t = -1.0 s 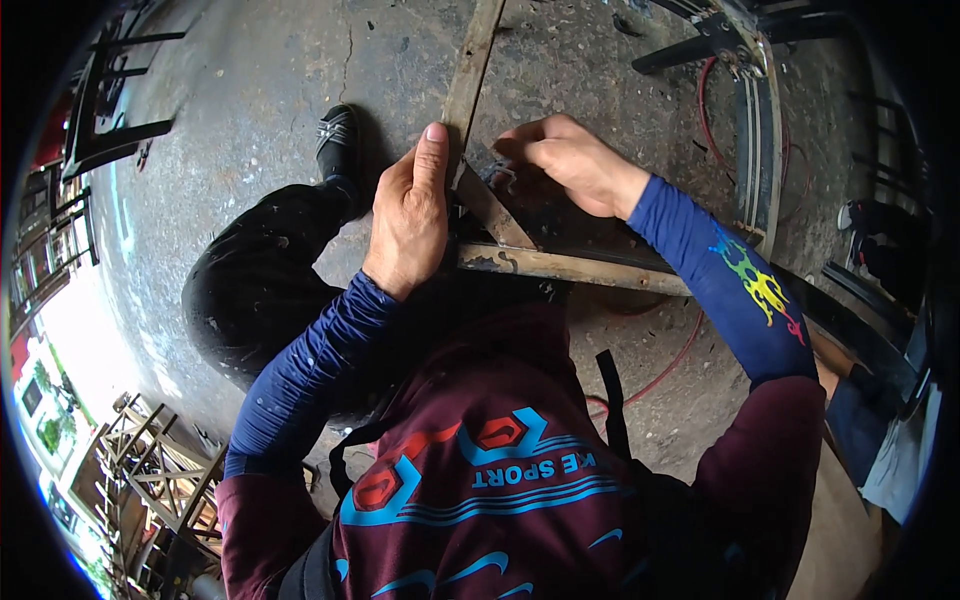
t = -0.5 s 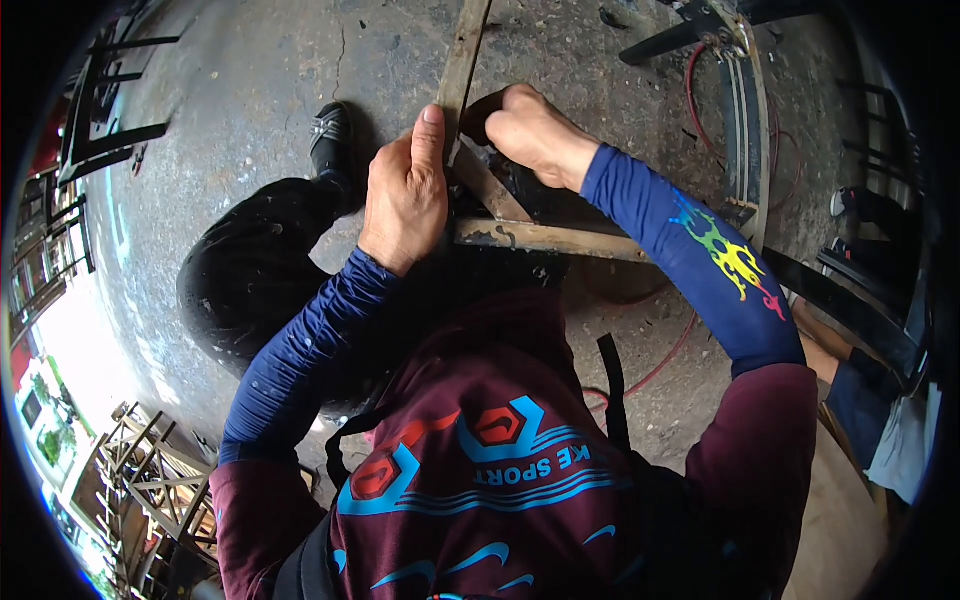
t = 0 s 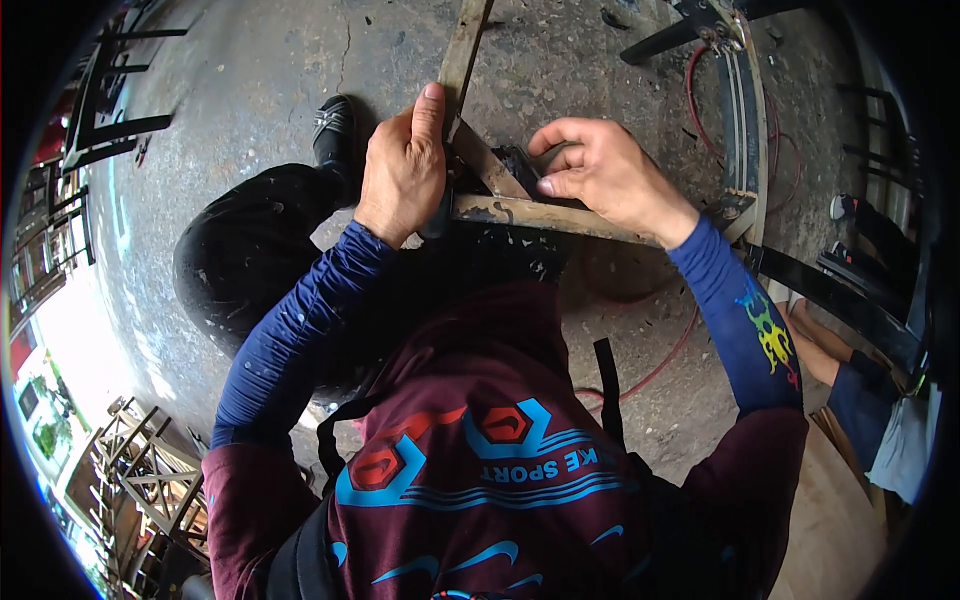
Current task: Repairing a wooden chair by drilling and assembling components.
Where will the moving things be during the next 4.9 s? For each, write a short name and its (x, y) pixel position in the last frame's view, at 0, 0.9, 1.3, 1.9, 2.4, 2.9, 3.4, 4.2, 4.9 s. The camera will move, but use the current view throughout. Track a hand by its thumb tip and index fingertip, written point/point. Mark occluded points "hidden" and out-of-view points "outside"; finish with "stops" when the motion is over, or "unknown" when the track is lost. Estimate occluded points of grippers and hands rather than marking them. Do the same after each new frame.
small black hex key: (525, 162) (511, 100) (526, 105) (522, 100) (494, 121) (496, 111) (499, 120) (511, 149) (500, 150)
left hand: (434, 86)/(436, 144) (440, 83)/(450, 134) (436, 83)/(448, 133) (433, 84)/(444, 135) (432, 85)/(440, 140) (443, 116)/(451, 113) (436, 126)/(443, 123) (439, 133)/(443, 116) (441, 136)/(437, 119)
right hand: (548, 183)/(535, 167) (510, 112)/(509, 120) (524, 105)/(527, 93) (504, 112)/(505, 116) (498, 142)/(493, 145) (498, 138)/(497, 145) (491, 132)/(516, 156) (517, 136)/(506, 139) (499, 158)/(508, 158)

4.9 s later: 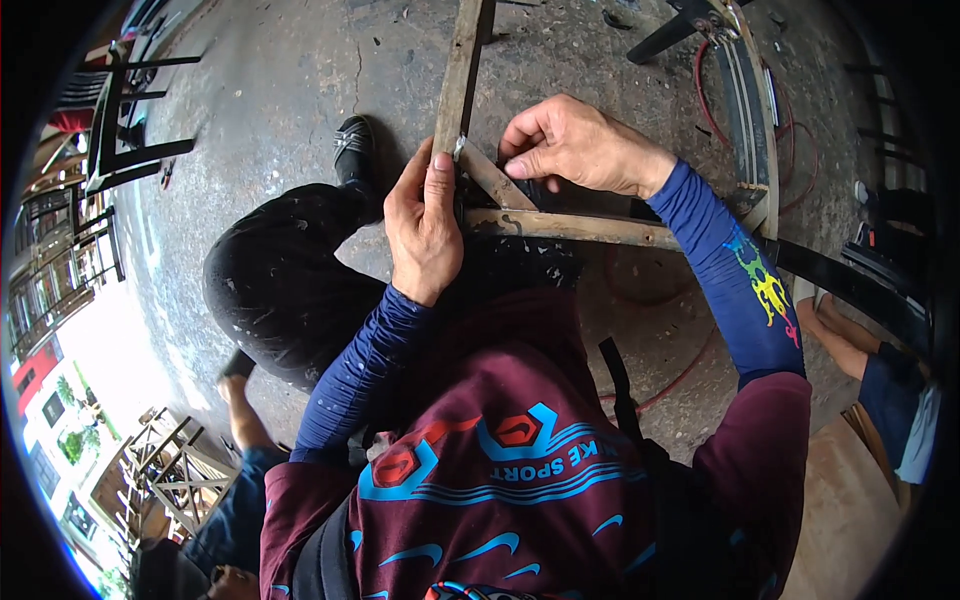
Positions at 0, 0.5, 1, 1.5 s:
wooden chair frame: (594, 228) (595, 232) (593, 231) (601, 193)
small black hex key: (504, 162) (506, 165) (524, 134) hidden
left hand: (444, 154)/(442, 137) (439, 157)/(435, 138) (463, 159)/(442, 137) (502, 233)/(423, 143)
right hand: (503, 170)/(514, 169) (513, 171)/(507, 162) (548, 241)/(562, 206) (551, 212)/(577, 190)

